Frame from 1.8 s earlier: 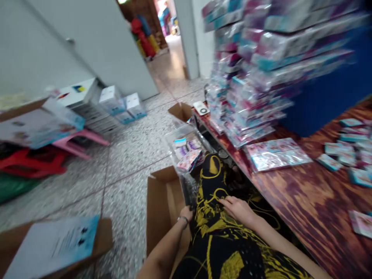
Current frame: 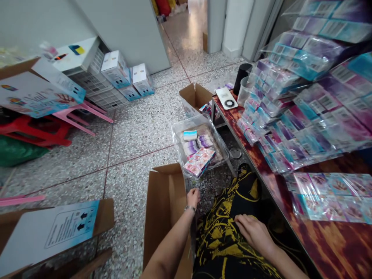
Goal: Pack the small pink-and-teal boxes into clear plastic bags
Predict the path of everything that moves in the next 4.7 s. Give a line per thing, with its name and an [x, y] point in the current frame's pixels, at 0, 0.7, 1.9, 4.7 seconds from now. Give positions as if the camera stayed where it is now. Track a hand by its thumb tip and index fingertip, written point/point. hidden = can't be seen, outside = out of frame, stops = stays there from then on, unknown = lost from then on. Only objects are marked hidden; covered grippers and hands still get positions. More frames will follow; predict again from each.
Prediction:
clear plastic tray of pink and purple cards: [199, 145] [199, 145] [199, 145] [168, 149]
flat pink patterned packet: [199, 161] [198, 159] [200, 137] [341, 193]
left hand: [199, 187]/[198, 189] [198, 166]/[204, 171] [189, 143]/[187, 145] [162, 175]/[161, 168]
right hand: [238, 223]/[236, 223] [239, 218]/[236, 219] [238, 213]/[234, 213] [277, 269]/[269, 251]

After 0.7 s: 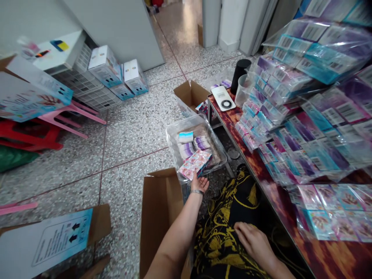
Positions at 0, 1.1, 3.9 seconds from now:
clear plastic tray of pink and purple cards: [195, 146] [195, 146] [161, 156]
flat pink patterned packet: [195, 164] [196, 142] [352, 209]
left hand: [195, 172]/[201, 176] [184, 149]/[182, 152] [155, 187]/[154, 177]
right hand: [238, 231]/[236, 231] [238, 226]/[233, 225] outside

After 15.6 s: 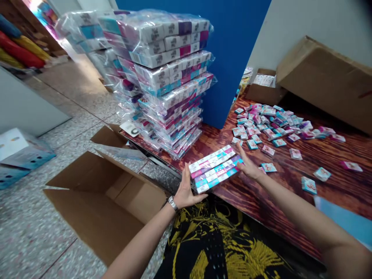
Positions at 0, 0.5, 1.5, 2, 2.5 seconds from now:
bundle of bagged pink-and-teal boxes: [215, 169] [222, 164] [226, 168] [197, 183] [105, 199]
left hand: [207, 196]/[188, 165] [223, 199]/[218, 157] [237, 188]/[228, 151] [203, 201]/[195, 153] [113, 197]/[62, 206]
right hand: [236, 164]/[238, 143] [241, 154]/[237, 141] [239, 169]/[238, 152] [246, 170]/[243, 155] [151, 205]/[146, 197]

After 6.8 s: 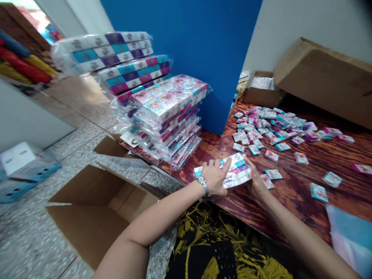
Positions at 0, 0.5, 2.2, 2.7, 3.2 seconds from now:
bundle of bagged pink-and-teal boxes: [226, 173] [101, 214] hidden [101, 235] hidden
bundle of bagged pink-and-teal boxes: [170, 97] [170, 97] [170, 97] [167, 100] [168, 104]
left hand: [225, 194]/[229, 159] [108, 226]/[71, 209] unknown
right hand: [255, 167]/[245, 157] [162, 240]/[150, 225] [145, 242]/[136, 229] [181, 74]/[190, 71] [190, 83]/[188, 91]

